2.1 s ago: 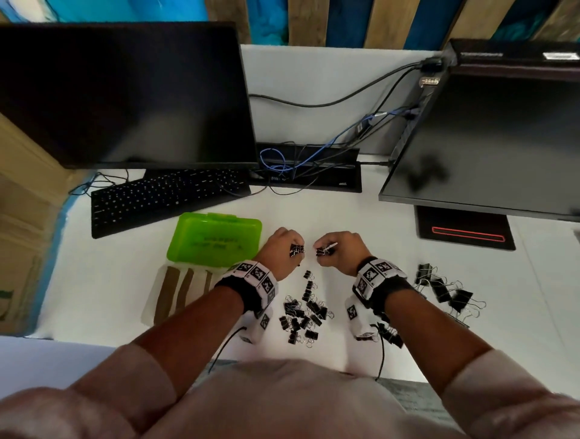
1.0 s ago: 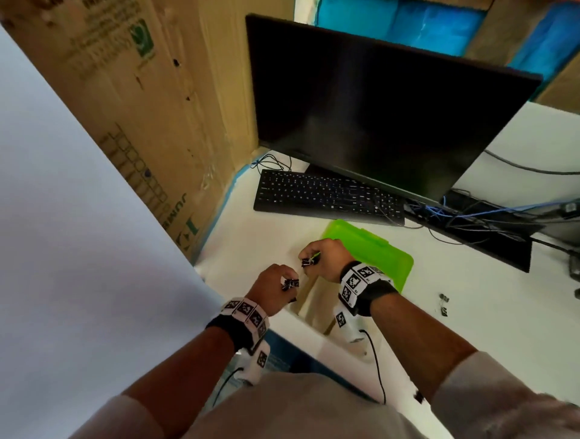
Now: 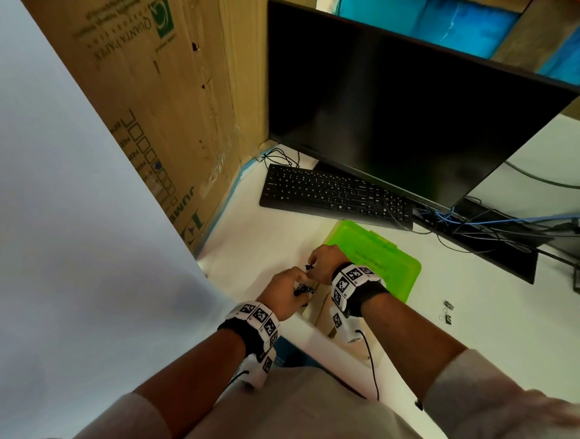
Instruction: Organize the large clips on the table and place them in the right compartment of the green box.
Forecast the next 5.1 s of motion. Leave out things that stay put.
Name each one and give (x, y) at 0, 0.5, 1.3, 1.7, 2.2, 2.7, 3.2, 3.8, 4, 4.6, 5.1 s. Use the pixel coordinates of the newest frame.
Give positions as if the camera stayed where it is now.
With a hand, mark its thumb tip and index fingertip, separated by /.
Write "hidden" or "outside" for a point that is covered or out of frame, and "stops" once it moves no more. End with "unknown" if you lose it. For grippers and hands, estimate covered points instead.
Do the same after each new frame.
bunch of tiny black binder clips: (310, 267) (311, 272) (310, 281) stops
left hand: (309, 292)/(308, 283) (313, 295)/(304, 275) (310, 304)/(313, 295) (302, 292)/(305, 285) (286, 266)/(292, 257) (291, 252)/(303, 234) (290, 267)/(297, 264) (304, 287)/(308, 279) (296, 281)/(309, 270) (429, 331)/(444, 327) (415, 336)/(436, 321)
right hand: (307, 269)/(311, 264) (316, 268)/(310, 263) (319, 283)/(309, 281) (318, 285)/(328, 278) (316, 289)/(324, 280) (317, 290)/(324, 282) (324, 285)/(326, 285) (320, 262)/(318, 254) (322, 269)/(315, 263) (478, 340)/(466, 327) (457, 361)/(444, 332)

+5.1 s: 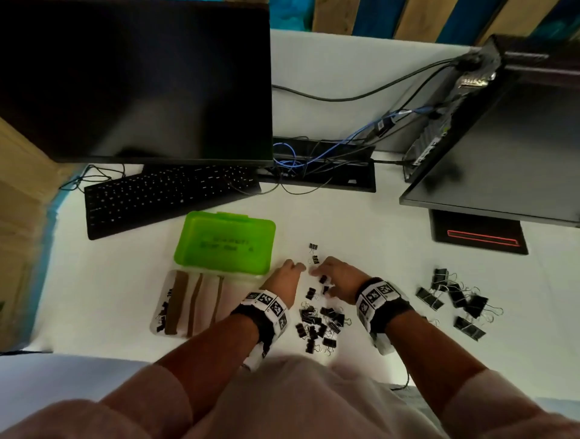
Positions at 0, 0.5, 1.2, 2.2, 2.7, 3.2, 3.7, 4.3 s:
few tiny black binder clips: (314, 246) (314, 246) (314, 246) (310, 270) (302, 274) (295, 274) (219, 271) (156, 307)
few tiny black binder clips: (324, 280) (324, 278) (325, 277) (330, 276) (335, 286) (333, 286) (238, 262) (162, 284)
left hand: (289, 291)/(304, 266) (304, 270)/(318, 245) (313, 283)/(311, 257) (310, 274)/(311, 265) (299, 280)/(305, 272) (291, 280)/(299, 277) (221, 277)/(226, 268) (155, 314)/(161, 302)
right hand: (328, 293)/(312, 273) (329, 273)/(315, 254) (329, 280)/(320, 278) (329, 279)/(321, 280) (340, 284)/(327, 287) (336, 289)/(325, 289) (245, 260)/(235, 258) (165, 275)/(157, 273)

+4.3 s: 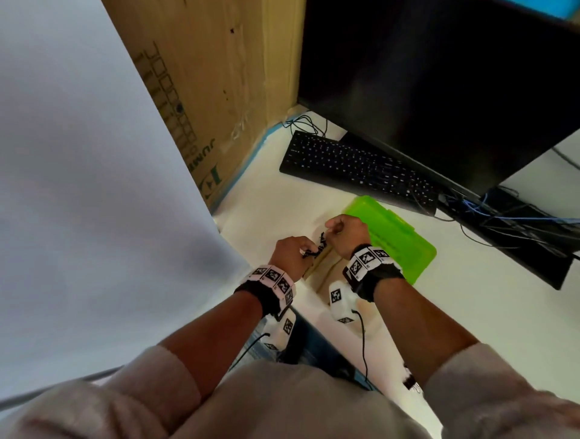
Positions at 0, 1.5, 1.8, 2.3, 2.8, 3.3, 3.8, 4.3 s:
bunch of small black binder clips: (419, 372) (419, 372) (419, 372) (423, 371) (426, 360) (448, 355) (439, 311) (381, 262)
small black binder clip: hidden hidden hidden hidden hidden hidden (444, 334) (433, 321)
left hand: (309, 258)/(317, 252) (302, 263)/(307, 263) (337, 255)/(346, 256) (414, 384)/(445, 347) (421, 361)/(431, 353) (422, 346)/(433, 342) (424, 322)/(432, 317) (371, 273)/(376, 272)
right hand: (332, 234)/(326, 228) (326, 238)/(326, 237) (363, 250)/(361, 251) (446, 357)/(449, 340) (440, 380)/(442, 350) (455, 371)/(458, 357) (453, 331)/(455, 315) (391, 278)/(391, 263)

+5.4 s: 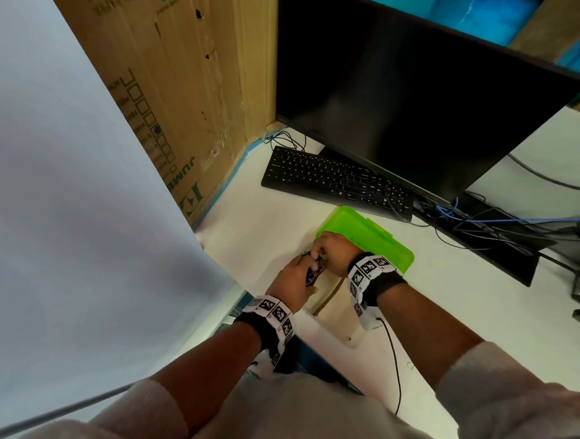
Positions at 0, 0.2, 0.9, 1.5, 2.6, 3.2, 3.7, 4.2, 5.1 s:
small black binder clip: (412, 324) (412, 324) (412, 324) (441, 338) (447, 346) (449, 328) (326, 268) (311, 279) hidden
small black binder clip: (422, 364) (422, 364) (422, 364) (422, 364) (426, 390) (439, 338) (330, 262) (333, 255) hidden
left hand: (316, 289)/(314, 267) (313, 287)/(314, 266) (394, 328)/(412, 316) (406, 354)/(421, 325) (416, 338)/(418, 340) (419, 321)/(418, 323) (323, 275)/(325, 276) (304, 281)/(310, 270) (304, 287)/(308, 277)
right hand: (324, 260)/(315, 260) (326, 262)/(317, 262) (413, 345)/(410, 309) (420, 378)/(427, 330) (417, 408)/(410, 367) (442, 337)/(441, 343) (333, 262)/(332, 257) (327, 256)/(322, 253) (326, 270)/(306, 259)

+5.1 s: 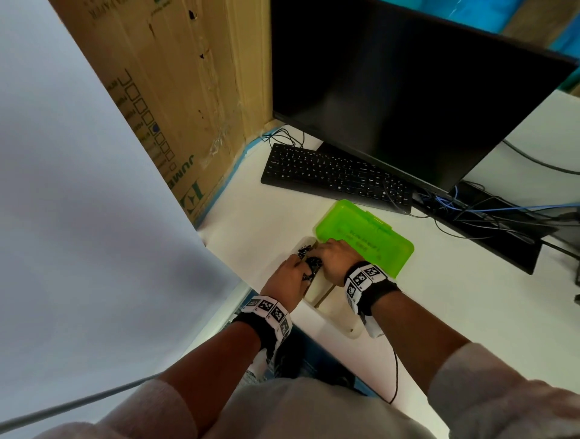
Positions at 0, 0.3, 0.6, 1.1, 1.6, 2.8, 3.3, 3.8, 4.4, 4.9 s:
bunch of medium black binder clips: (546, 433) (546, 433) (546, 433) (546, 433) (526, 417) (447, 331) (421, 315) (386, 286) (334, 276) (327, 279)
left hand: (305, 280)/(309, 270) (332, 270)/(329, 270) (414, 302)/(413, 302) (476, 426)/(521, 391) (486, 408)/(499, 394) (434, 332)/(443, 321) (417, 317)/(422, 304) (390, 293)/(390, 280) (333, 280)/(333, 268) (327, 288)/(328, 272)
right hand: (326, 262)/(306, 253) (357, 268)/(341, 251) (437, 320)/(420, 303) outside/(555, 431) (499, 428)/(517, 411) (458, 347)/(455, 348) (434, 327)/(423, 322) (396, 323)/(395, 314) (373, 268)/(366, 270) (346, 263)/(331, 266)

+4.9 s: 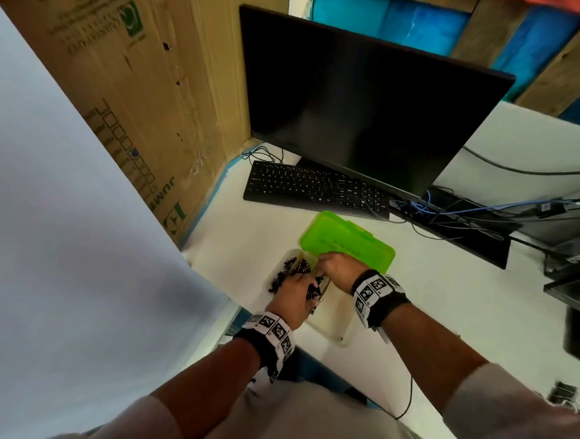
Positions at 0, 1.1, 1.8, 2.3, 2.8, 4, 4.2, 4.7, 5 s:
bunch of medium black binder clips: (314, 290) (318, 287) (321, 279) (315, 289) stops
medium black binder clip: (454, 340) (454, 340) (454, 340) (454, 340) (459, 380) (403, 315) (366, 297) (304, 294) (305, 301)
medium black binder clip: (513, 383) (513, 383) (513, 383) (513, 383) (511, 400) (448, 303) (393, 276) (317, 270) (317, 270)
left hand: (315, 299)/(315, 283) (314, 293)/(310, 279) (317, 281)/(323, 270) (426, 338)/(438, 324) (467, 396)/(478, 374) (409, 316)/(404, 311) (370, 298)/(363, 292) (312, 300)/(307, 293) (313, 303)/(309, 298)
right hand: (331, 272)/(317, 276) (326, 297)/(312, 279) (334, 279)/(322, 273) (473, 354)/(455, 344) (468, 398)/(469, 381) (427, 309)/(420, 307) (379, 277)/(374, 276) (322, 272)/(312, 271) (327, 274)/(310, 267)

